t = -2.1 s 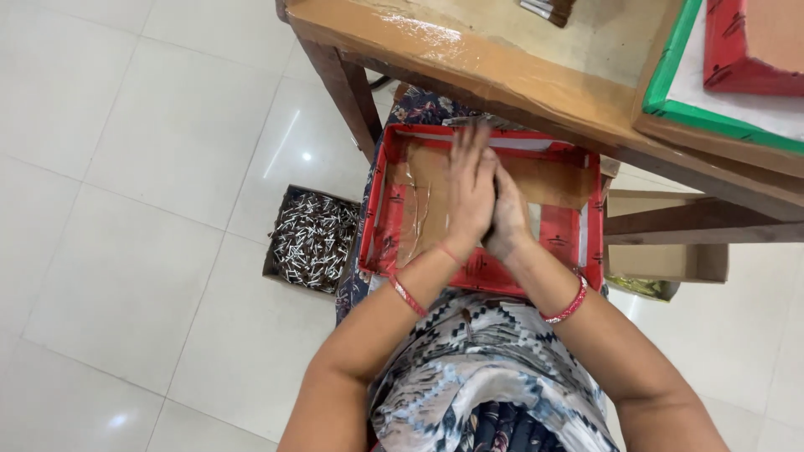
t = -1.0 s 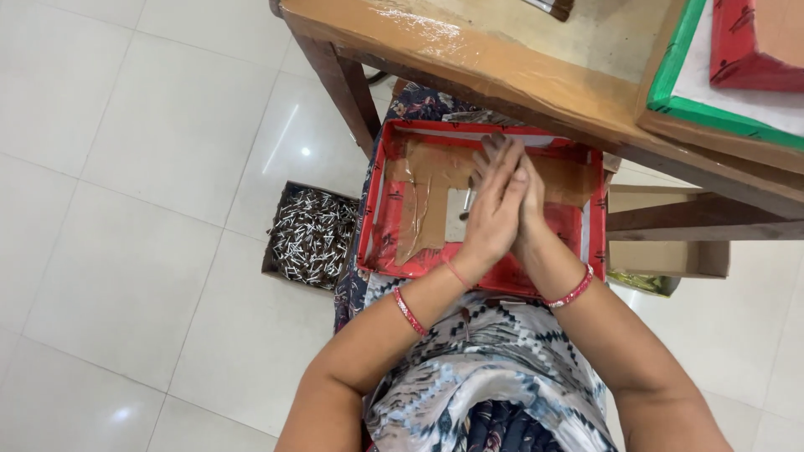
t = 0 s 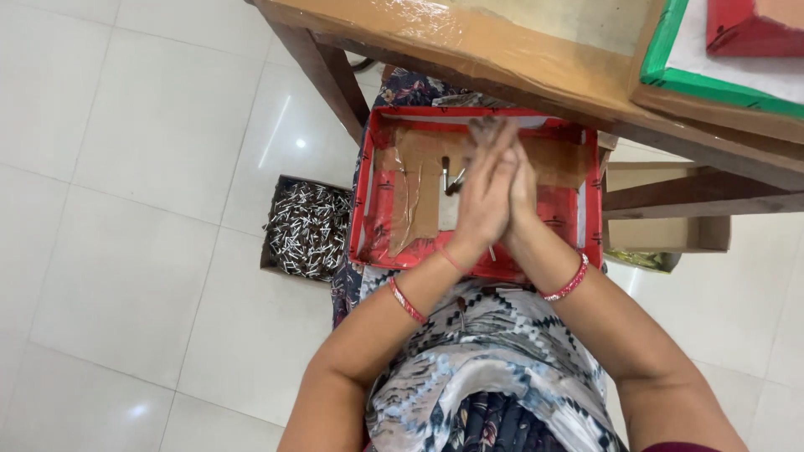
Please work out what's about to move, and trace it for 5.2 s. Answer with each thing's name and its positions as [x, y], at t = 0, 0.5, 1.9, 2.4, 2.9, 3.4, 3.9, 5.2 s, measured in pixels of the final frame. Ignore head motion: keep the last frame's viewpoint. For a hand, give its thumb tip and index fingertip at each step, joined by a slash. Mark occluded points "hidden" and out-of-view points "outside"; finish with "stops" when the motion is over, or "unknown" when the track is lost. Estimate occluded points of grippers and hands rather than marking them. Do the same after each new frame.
left hand: [508, 158]/[513, 125] [496, 155]/[495, 124] [487, 143]/[483, 110] [479, 144]/[475, 111] [485, 139]/[482, 107] [487, 145]/[489, 113] [489, 146]/[492, 117] [514, 154]/[516, 123]
right hand: [512, 145]/[489, 120] [500, 146]/[480, 125] [502, 143]/[472, 129] [495, 144]/[463, 132] [488, 153]/[468, 140] [499, 149]/[478, 124] [505, 144]/[480, 122] [520, 140]/[498, 117]

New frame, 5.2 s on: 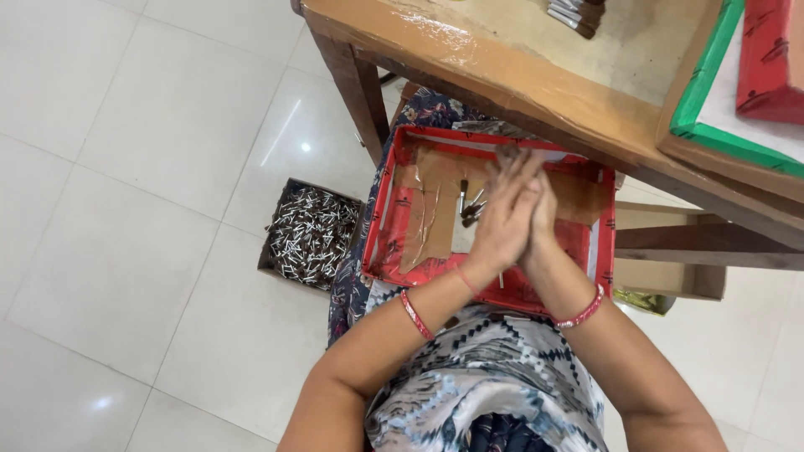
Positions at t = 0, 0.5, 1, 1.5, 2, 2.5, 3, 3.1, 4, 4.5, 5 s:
bunch of small brush heads: [525, 216] [523, 219] [523, 209] [514, 216] [462, 205] stops
large stacked bundle of brush heads: [577, 15] [577, 15] hidden hidden hidden hidden hidden hidden outside outside outside
single small brush head: hidden hidden hidden hidden [450, 317] [450, 326] [492, 262] stops
left hand: [531, 183]/[535, 153] [527, 186]/[536, 161] [526, 179]/[529, 147] [526, 181]/[527, 145] [473, 229]/[486, 206] [434, 333]/[441, 316] [458, 269]/[450, 246] [452, 283]/[442, 276] outside outside [497, 1]/[527, 10]
right hand: [537, 170]/[516, 146] [531, 178]/[513, 151] [535, 168]/[510, 143] [520, 172]/[497, 147] [518, 226]/[511, 197] [536, 331]/[514, 304] [516, 291]/[527, 268] [511, 305]/[521, 291] outside [554, 8]/outside [533, 15]/outside

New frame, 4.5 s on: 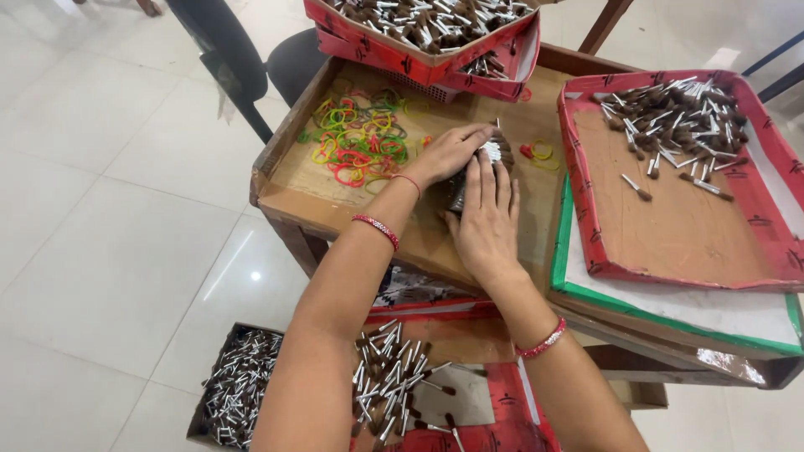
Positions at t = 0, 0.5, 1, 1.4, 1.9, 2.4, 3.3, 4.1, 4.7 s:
bunch of small brush heads: hidden hidden hidden hidden [457, 239] [452, 233] [457, 321] [406, 352] [408, 373]
large stacked bundle of brush heads: [482, 163] [468, 174] [468, 168] [458, 182] [464, 187] stops
left hand: [487, 132]/[495, 130] [388, 241]/[415, 241] [359, 343]/[388, 346] [308, 377]/[338, 376] [360, 394]/[371, 392] [382, 327]/[381, 298] [457, 364]/[478, 284] [359, 312]/[393, 299] [417, 331]/[423, 306]
right hand: [447, 215]/[478, 157] [430, 224]/[459, 165] [426, 224]/[444, 185] [439, 255]/[451, 196] [455, 258]/[459, 227] [448, 245]/[460, 223] [447, 287]/[435, 269] [431, 325]/[405, 318] [426, 331]/[408, 309]

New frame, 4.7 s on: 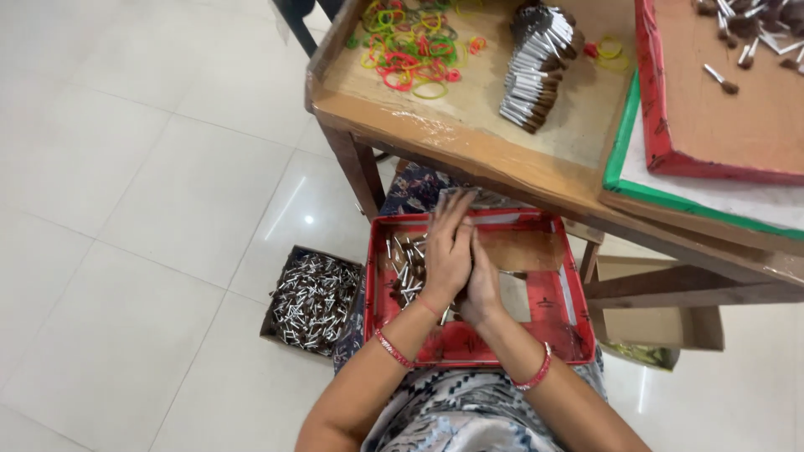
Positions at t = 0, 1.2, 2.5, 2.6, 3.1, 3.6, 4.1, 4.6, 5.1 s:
bunch of small brush heads: [466, 270] [483, 256] [499, 258] stops
left hand: [477, 227]/[483, 205] [490, 222]/[491, 200] [479, 208]/[479, 186] [478, 207]/[478, 184] [509, 226]/[512, 205] [511, 225]/[516, 203] [513, 223]/[514, 202] [508, 223]/[510, 203] [512, 228]/[513, 205]
right hand: [484, 232]/[465, 214] [495, 220]/[476, 204] [507, 223]/[486, 207] [508, 223]/[488, 207] [506, 219]/[484, 206] [503, 216]/[481, 204] [510, 219]/[489, 204] stops

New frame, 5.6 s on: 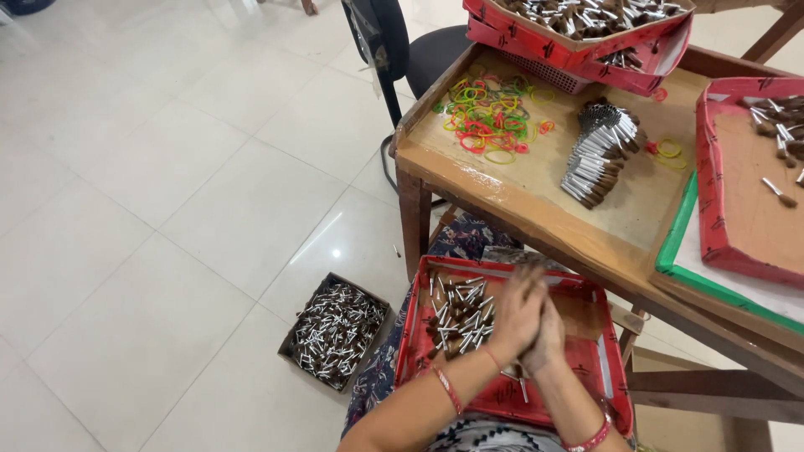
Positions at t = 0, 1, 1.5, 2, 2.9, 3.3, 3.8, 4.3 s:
bunch of small brush heads: [535, 326] [539, 326] [541, 328] [536, 328] [557, 334] [532, 323] stops
right hand: [544, 288]/[525, 272] [550, 294]/[532, 280] [556, 295]/[536, 279] [551, 294]/[534, 277] [558, 291]/[541, 277] [552, 296]/[533, 284] stops

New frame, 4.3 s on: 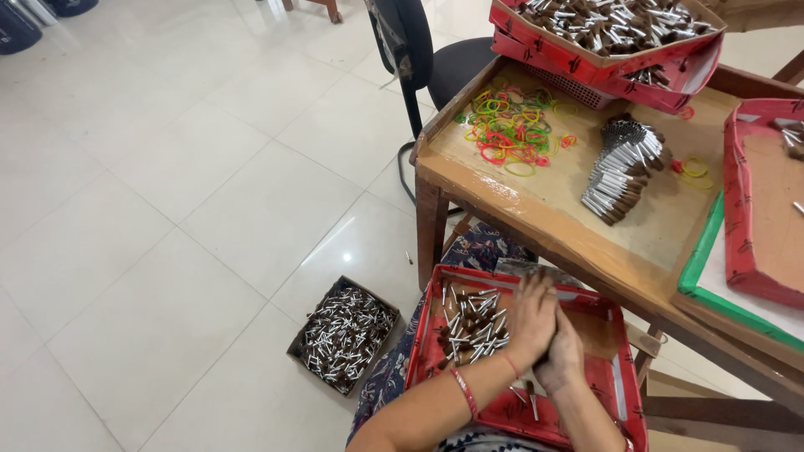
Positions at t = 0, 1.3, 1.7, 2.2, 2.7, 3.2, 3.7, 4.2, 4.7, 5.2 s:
bunch of small brush heads: [548, 338] [566, 349] [550, 335] [544, 351] [553, 348] [569, 351] [566, 352] [571, 355] [567, 354] [562, 348]
left hand: [554, 292]/[553, 275] [567, 307]/[571, 285] [568, 304]/[573, 295] [563, 316]/[565, 297] [575, 311]/[579, 292] [593, 322]/[600, 302] [587, 322]/[591, 301] [593, 318]/[598, 297] [593, 323]/[597, 298] [587, 316]/[591, 291]
right hand: [567, 308]/[545, 296] [572, 312]/[552, 298] [568, 307]/[547, 288] [560, 319]/[537, 305] [569, 319]/[551, 301] [585, 323]/[566, 304] [582, 327]/[565, 308] [589, 324]/[568, 306] [585, 324]/[563, 303] [578, 319]/[557, 301]

